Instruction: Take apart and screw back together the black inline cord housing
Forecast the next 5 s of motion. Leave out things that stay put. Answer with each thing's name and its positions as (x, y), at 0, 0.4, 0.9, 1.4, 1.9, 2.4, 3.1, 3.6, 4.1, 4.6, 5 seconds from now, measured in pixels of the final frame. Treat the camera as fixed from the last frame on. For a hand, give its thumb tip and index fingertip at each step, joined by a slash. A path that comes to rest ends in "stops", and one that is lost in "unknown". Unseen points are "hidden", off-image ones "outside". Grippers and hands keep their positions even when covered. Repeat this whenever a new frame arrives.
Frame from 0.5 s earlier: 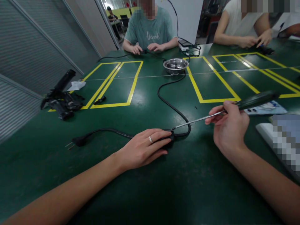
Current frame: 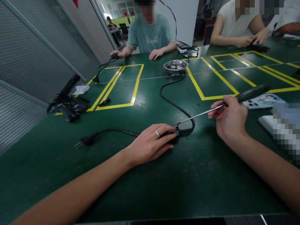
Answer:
long screwdriver with dark green handle: (226, 105) (220, 108) (217, 108) (217, 108) (221, 107) (221, 107) (233, 101) (225, 101) (228, 102) (224, 103) (227, 103)
left hand: (170, 146)/(177, 137) (171, 142)/(177, 132) (169, 141)/(174, 131) (169, 142)/(177, 128) (169, 141)/(179, 128) (171, 141)/(178, 129) (171, 140)/(178, 132) stops
right hand: (225, 97)/(223, 101) (220, 101)/(218, 104) (216, 101)/(215, 105) (217, 101)/(216, 104) (222, 99)/(220, 103) (221, 98)/(221, 102) (227, 95)/(227, 97) (221, 96)/(218, 100) (225, 94)/(223, 98) (230, 95)/(220, 94) (235, 90)/(225, 95)

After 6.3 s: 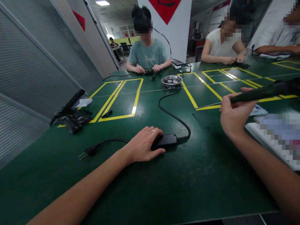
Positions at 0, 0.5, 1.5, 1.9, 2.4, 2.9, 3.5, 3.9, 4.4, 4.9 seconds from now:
long screwdriver with dark green handle: (237, 99) (230, 102) (199, 119) (199, 119) (201, 117) (203, 116) (201, 113) (203, 116) (201, 115) (199, 114)
black housing bottom shell: (166, 146) (170, 143) stops
small black screw: (194, 114) (184, 117) (163, 139) (163, 139) hidden hidden hidden hidden hidden hidden
left hand: (164, 151)/(162, 136) (165, 147)/(162, 136) (156, 133)/(161, 134) (160, 139)/(163, 137) (162, 145)/(164, 129) (165, 146)/(167, 135) stops
right hand: (224, 98)/(242, 91) (220, 101)/(234, 96) (198, 114)/(202, 112) (198, 114)/(202, 112) (201, 113)/(206, 110) (196, 115)/(200, 115) (198, 115)/(199, 112) (199, 115)/(199, 113) (197, 114)/(195, 115) (198, 113)/(194, 112)

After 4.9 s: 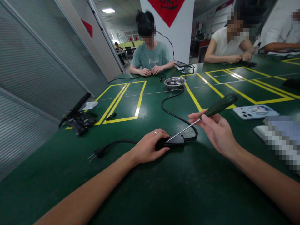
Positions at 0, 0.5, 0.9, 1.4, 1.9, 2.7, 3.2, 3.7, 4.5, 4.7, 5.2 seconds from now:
long screwdriver with dark green handle: (203, 117) (204, 119) (204, 118) (204, 120) (205, 119) (207, 117) (216, 123) (220, 122) (223, 124) stops
black housing top cover: (173, 139) (173, 140) (174, 140) (174, 140) (174, 140) (174, 140) (145, 118) (128, 118) (162, 132) (164, 134) (199, 117)
black housing bottom shell: (175, 146) (175, 146) (174, 146) (175, 146) (174, 145) (174, 146) (146, 123) (130, 122) stops
black power cord with plug and inline circuit board: (187, 139) (187, 140) (186, 140) (187, 140) (186, 139) (186, 140) (155, 117) (138, 116) (129, 120) stops
left hand: (168, 150)/(171, 139) (168, 149)/(171, 138) (168, 150)/(170, 138) (168, 150)/(171, 138) (163, 143)/(171, 138) (167, 144)/(171, 138) (145, 126)/(146, 115) (131, 123)/(130, 115) (163, 140)/(165, 127) (166, 144)/(167, 128) (131, 124)/(124, 119)
right hand: (202, 116)/(198, 115) (207, 115)/(204, 112) (205, 116)/(205, 111) (204, 116)/(205, 112) (209, 116)/(206, 106) (212, 107)/(209, 106) (206, 113)/(209, 111) (211, 115)/(214, 118) (166, 140)/(162, 128) (169, 138)/(167, 129) (201, 110)/(194, 112)

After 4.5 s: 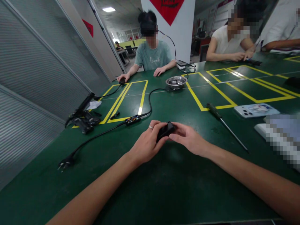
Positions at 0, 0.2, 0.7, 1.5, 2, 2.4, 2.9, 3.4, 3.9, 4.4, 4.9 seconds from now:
black housing top cover: (165, 130) (167, 132) (200, 116) (202, 118) stops
black housing bottom shell: (133, 122) (133, 122) (134, 122) (137, 121) (132, 123) (169, 121) (176, 152) stops
black power cord with plug and inline circuit board: (133, 119) (133, 119) (132, 119) (127, 112) (126, 112) (135, 114) (156, 125) (172, 148) stops
left hand: (167, 138)/(168, 126) (169, 141)/(170, 126) (134, 123)/(127, 118) (132, 114)/(125, 110) (129, 112)/(124, 112) (138, 115)/(133, 112) (157, 128)/(155, 122) (179, 159)/(174, 144) (176, 154)/(176, 143) (171, 155)/(173, 140) (164, 148)/(162, 148)
right hand: (169, 137)/(165, 127) (172, 135)/(170, 128) (203, 109)/(196, 111) (193, 119)/(192, 110) (134, 124)/(132, 119) (176, 124)/(168, 117) (182, 159)/(175, 133) (186, 147)/(184, 143) (188, 144)/(185, 143) (188, 146)/(188, 147) (187, 146)/(187, 146)

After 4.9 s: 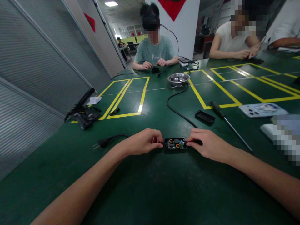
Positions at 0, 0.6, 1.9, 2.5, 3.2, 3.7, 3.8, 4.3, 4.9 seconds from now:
long screwdriver with dark green handle: (227, 122) (227, 122) (227, 122) (227, 122) (215, 106) (224, 111) (229, 104) (243, 102) (228, 111)
black housing top cover: (205, 117) (204, 117) (193, 133) (174, 142) (179, 142) (181, 141) (182, 141) (182, 141) (180, 139)
black power cord with plug and inline circuit board: (175, 144) (176, 144) (176, 144) (162, 143) (189, 143) stops
small black screw: hidden hidden hidden (199, 114) (199, 114) (199, 114) (199, 114) (200, 114) (186, 132)
left hand: (165, 147)/(162, 146) (165, 147)/(162, 146) (165, 147)/(163, 146) (164, 148)/(163, 146) (184, 157)/(186, 134) (180, 152)/(186, 143) (180, 152)/(187, 144) (180, 152)/(187, 145) (179, 149)/(186, 141)
right hand: (189, 144)/(188, 145) (204, 121)/(206, 112) (192, 141)/(183, 122) (184, 150)/(175, 143) (215, 111)/(221, 108) (224, 100)/(221, 102) (232, 94)/(228, 97) (233, 98)/(236, 97) (226, 105)/(225, 106)

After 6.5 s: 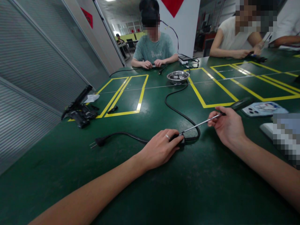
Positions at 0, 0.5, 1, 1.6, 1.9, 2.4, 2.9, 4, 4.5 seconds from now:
long screwdriver with dark green handle: (220, 114) (223, 114) (226, 112) (230, 111) (231, 111) (226, 107) (260, 97) (208, 119) (208, 119)
left hand: (178, 147)/(184, 138) (178, 147)/(183, 137) (179, 148)/(183, 137) (178, 148)/(183, 137) (179, 148)/(182, 137) (178, 148)/(183, 137) (178, 148)/(182, 136) (164, 134)/(169, 140) (163, 136)/(168, 140)
right hand: (219, 108)/(217, 108) (221, 108)/(218, 108) (223, 105)/(222, 106) (235, 101)/(223, 104) (241, 100)/(228, 103) (239, 99)/(230, 101) (264, 84)/(262, 89) (215, 109)/(211, 114) (214, 110)/(211, 114)

